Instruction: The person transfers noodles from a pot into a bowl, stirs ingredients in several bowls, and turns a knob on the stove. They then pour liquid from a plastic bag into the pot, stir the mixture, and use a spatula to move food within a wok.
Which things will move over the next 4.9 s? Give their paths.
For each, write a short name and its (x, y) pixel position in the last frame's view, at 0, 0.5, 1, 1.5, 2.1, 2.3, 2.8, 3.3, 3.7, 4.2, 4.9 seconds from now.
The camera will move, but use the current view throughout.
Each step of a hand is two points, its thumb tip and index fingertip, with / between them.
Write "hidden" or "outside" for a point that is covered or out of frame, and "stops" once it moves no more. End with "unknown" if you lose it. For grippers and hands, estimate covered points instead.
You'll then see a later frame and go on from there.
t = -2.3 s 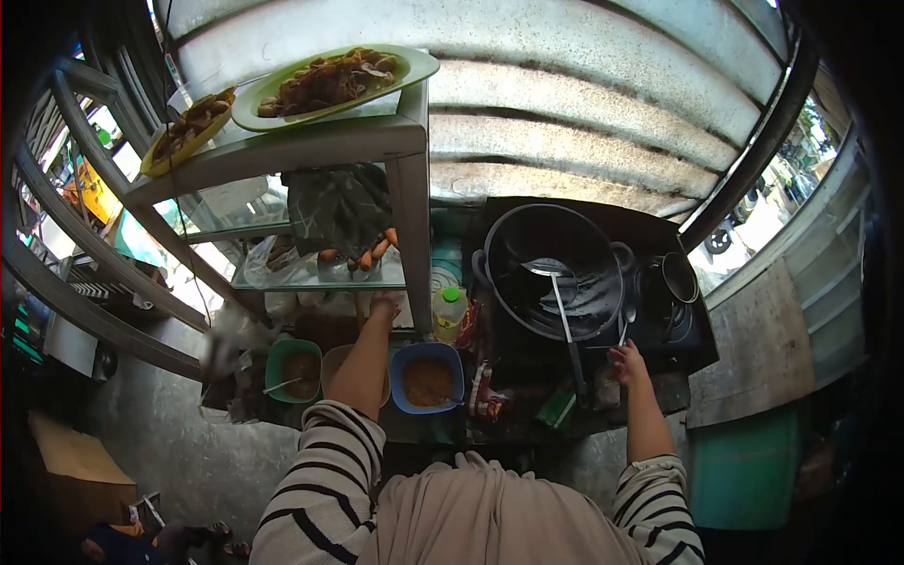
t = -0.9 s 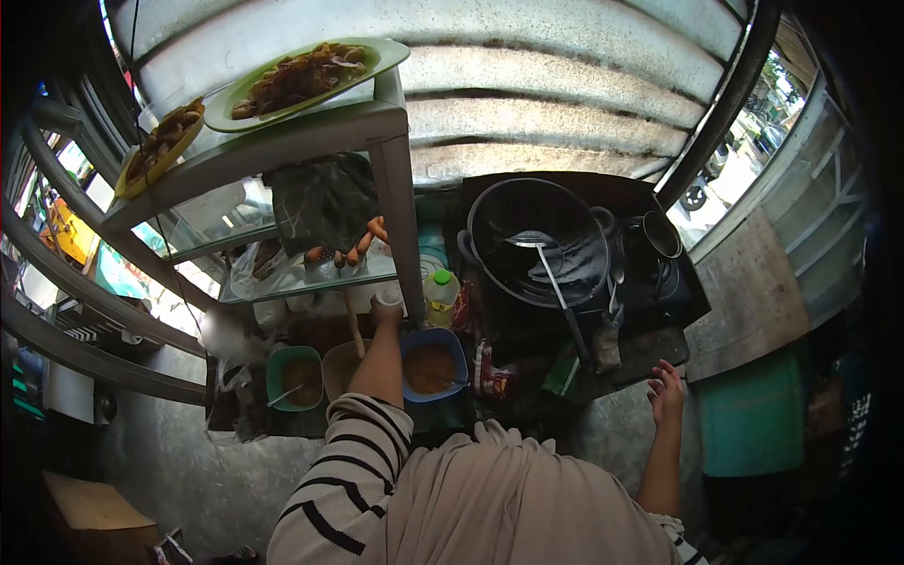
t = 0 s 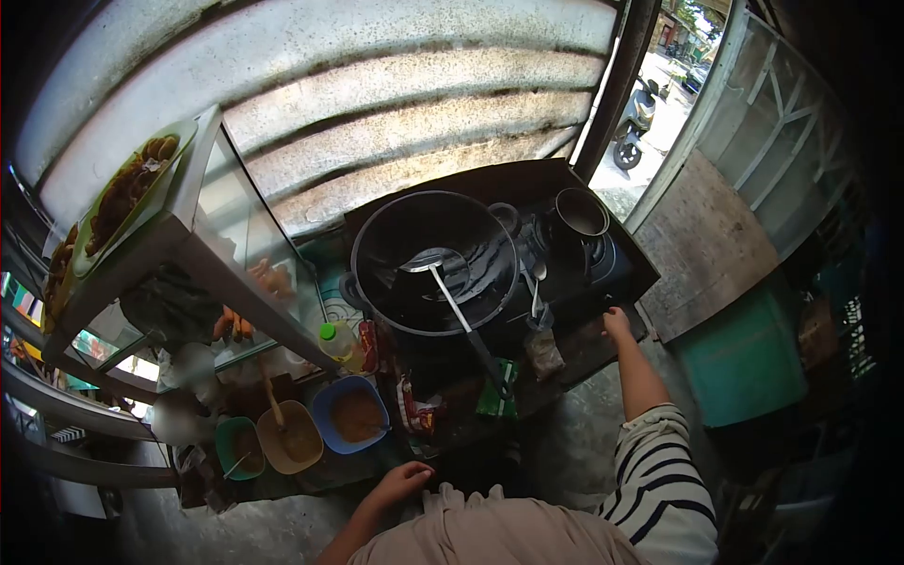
small clear plastic cup: hidden hidden hidden (300, 364) (470, 455) (568, 406) (638, 317) (637, 318) (629, 327) stops
left hand: (429, 475)/(432, 472) (348, 465)/(346, 467) (340, 465)/(337, 469) (314, 372)/(299, 361) (489, 471)/(477, 467) (574, 421)/(571, 410) (548, 430)/(541, 414) (377, 478)/(373, 475) (337, 488)/(339, 488) stops
right hand: (606, 311)/(609, 309) (607, 293)/(616, 297) (604, 302)/(616, 303) (604, 304)/(614, 296) (593, 331)/(594, 323) (587, 422)/(575, 394) (634, 322)/(650, 304) (635, 320)/(654, 299) (608, 301)/(617, 301) (606, 303)/(607, 305) (601, 310)/(605, 312)

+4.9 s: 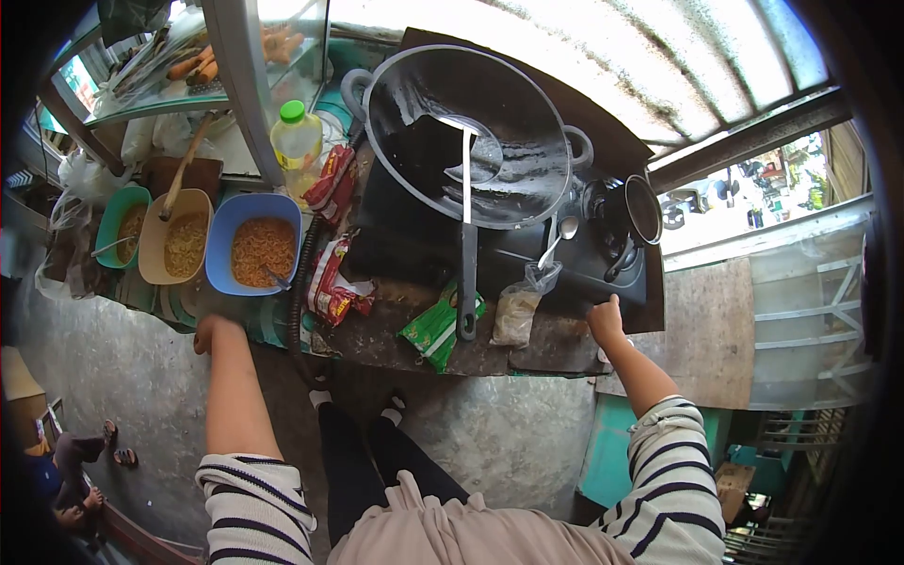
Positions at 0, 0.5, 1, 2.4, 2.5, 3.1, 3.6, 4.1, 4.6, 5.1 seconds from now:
left hand: (200, 339)/(203, 341) (200, 339)/(204, 339) (198, 340)/(204, 341) (200, 338)/(203, 340) (199, 337)/(203, 338) (198, 340)/(204, 342) (199, 343)/(204, 345) (213, 354)/(219, 349) (235, 464)/(241, 467) (112, 310)/(112, 302)
right hand: (596, 318)/(598, 323) (600, 320)/(611, 320) (601, 316)/(613, 321) (602, 317)/(614, 321) (603, 313)/(615, 320) (605, 312)/(613, 319) (599, 312)/(614, 321) (565, 420)/(569, 419) (541, 427)/(541, 415) (387, 430)/(383, 413)

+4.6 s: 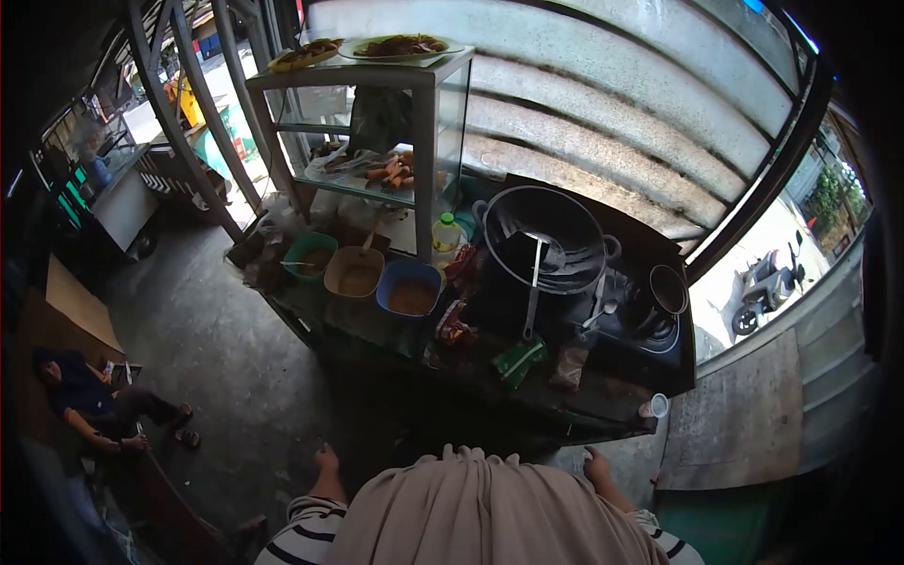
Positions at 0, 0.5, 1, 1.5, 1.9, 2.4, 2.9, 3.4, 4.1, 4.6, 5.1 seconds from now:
clear plastic bag of pale food: (572, 362) (572, 362) (572, 362) (572, 362) (575, 357) (575, 359) (585, 276) (344, 185) (325, 169) (320, 167) (314, 164)
left hand: (330, 440)/(330, 448) (305, 291)/(303, 289) (333, 222)/(336, 218) (362, 219)/(364, 208) (336, 217)/(339, 210) (386, 239)/(391, 233) (426, 251)/(432, 237) (334, 219)/(335, 203) (307, 182)/(318, 175) (305, 175)/(313, 169) (307, 186)/(315, 181)
right hand: (583, 459)/(585, 451) (466, 419)/(466, 412) (436, 379)/(440, 374) (517, 389)/(519, 385) (569, 354)/(575, 357) (584, 346)/(585, 351) (592, 270)/(587, 271) (352, 182)/(360, 168) (310, 184)/(327, 171) (314, 186)/(327, 179) (307, 173)/(324, 162)

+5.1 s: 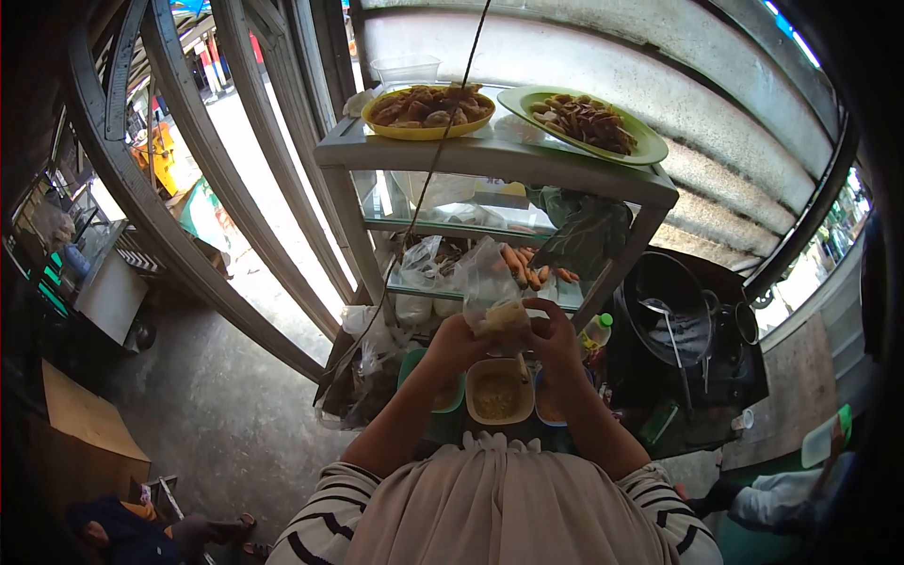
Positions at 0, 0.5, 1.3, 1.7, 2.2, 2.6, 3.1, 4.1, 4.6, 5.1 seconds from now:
clear plastic bag of pale food: (494, 302) (462, 312) (436, 323) (423, 358) (312, 410) (274, 436) (267, 419) (272, 415) (269, 422) (258, 435)
small metal spoon: (417, 395) (417, 395) (417, 395) (413, 397) (409, 398) (441, 367) (445, 372) (455, 384) (453, 381) (448, 381)
left hand: (499, 340)/(497, 325) (466, 347)/(463, 331) (452, 359)/(450, 344) (428, 381)/(424, 366) (327, 415)/(321, 405) (290, 435)/(282, 427) (280, 419)/(273, 412) (280, 413)/(274, 407) (284, 421)/(273, 412) (273, 432)/(261, 423)
right hand: (517, 332)/(522, 305) (491, 342)/(492, 336) (463, 338)/(460, 329) (443, 345)/(440, 343) (417, 400)/(412, 393) (440, 357)/(442, 351) (457, 368)/(459, 367) (468, 385)/(469, 380) (462, 380)/(466, 376) (461, 379)/(462, 378)

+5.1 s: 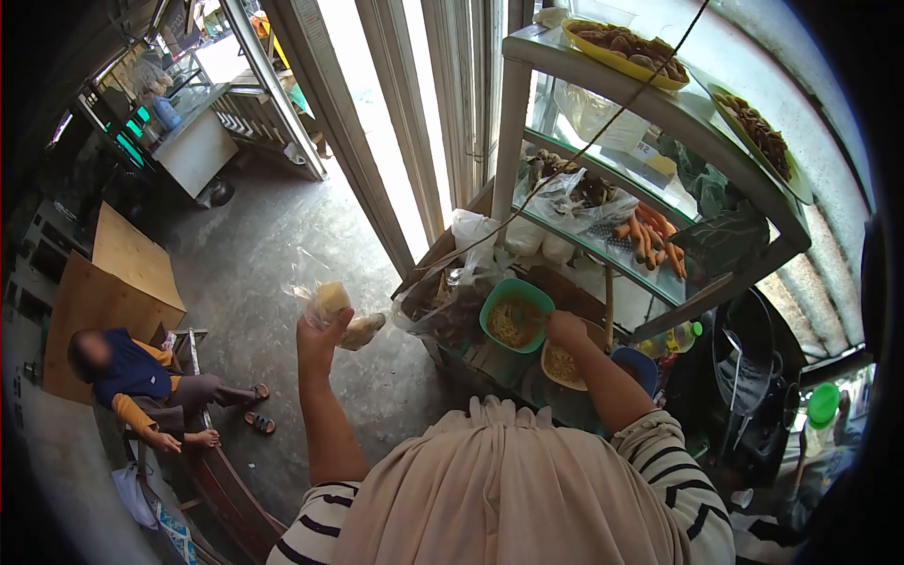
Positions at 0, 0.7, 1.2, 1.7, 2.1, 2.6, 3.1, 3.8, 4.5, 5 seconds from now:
clear plastic bag of pale food: (333, 309) (367, 295) (465, 285) (515, 286) (613, 324) (708, 421) (738, 414) (720, 526) outside (676, 540)
small metal spoon: (534, 322) (539, 324) (563, 336) hidden hidden hidden hidden hidden hidden hidden
left hand: (351, 310)/(338, 298) (383, 305)/(370, 284) (470, 301)/(465, 280) (529, 292)/(520, 274) (625, 330)/(612, 311) (718, 422)/(707, 401) (752, 406)/(739, 385) (729, 525)/(720, 514) outside (679, 540)/(674, 535)
right hand: (549, 325)/(548, 325) (547, 333)/(551, 324) (567, 351)/(569, 338) (588, 404)/(580, 397) (621, 457)/(612, 453) (690, 515)/(684, 511) (747, 475)/(749, 474) (752, 477)/(755, 477) (748, 464)/(744, 474) (748, 470)/(747, 470)

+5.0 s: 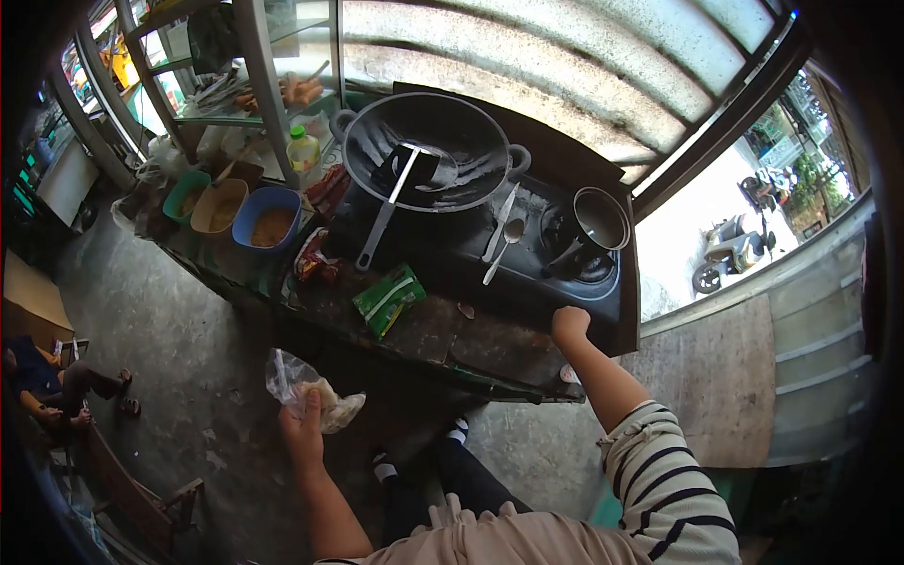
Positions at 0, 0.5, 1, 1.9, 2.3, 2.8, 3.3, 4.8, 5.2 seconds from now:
clear plastic bag of pale food: (314, 395) (332, 412) (335, 432) (335, 445) (327, 448) (243, 448) (568, 296) (555, 242) (582, 252)
black stove knob: (568, 315) (574, 318) (568, 316) (566, 325) (563, 325) (571, 333) hidden hidden hidden
left hand: (311, 393)/(312, 387) (332, 409)/(336, 407) (335, 429)/(339, 426) (335, 443)/(337, 439) (324, 447)/(329, 443) (217, 441)/(241, 418) (591, 342)/(575, 265) (547, 262)/(546, 245) (582, 257)/(578, 236)
right hand: (562, 323)/(562, 325) (561, 326)/(562, 327) (558, 325)/(560, 328) (549, 329)/(567, 332) (549, 330)/(568, 334) (524, 472)/(525, 468) (618, 303)/(591, 298) (577, 261)/(573, 232) (603, 246)/(596, 224)

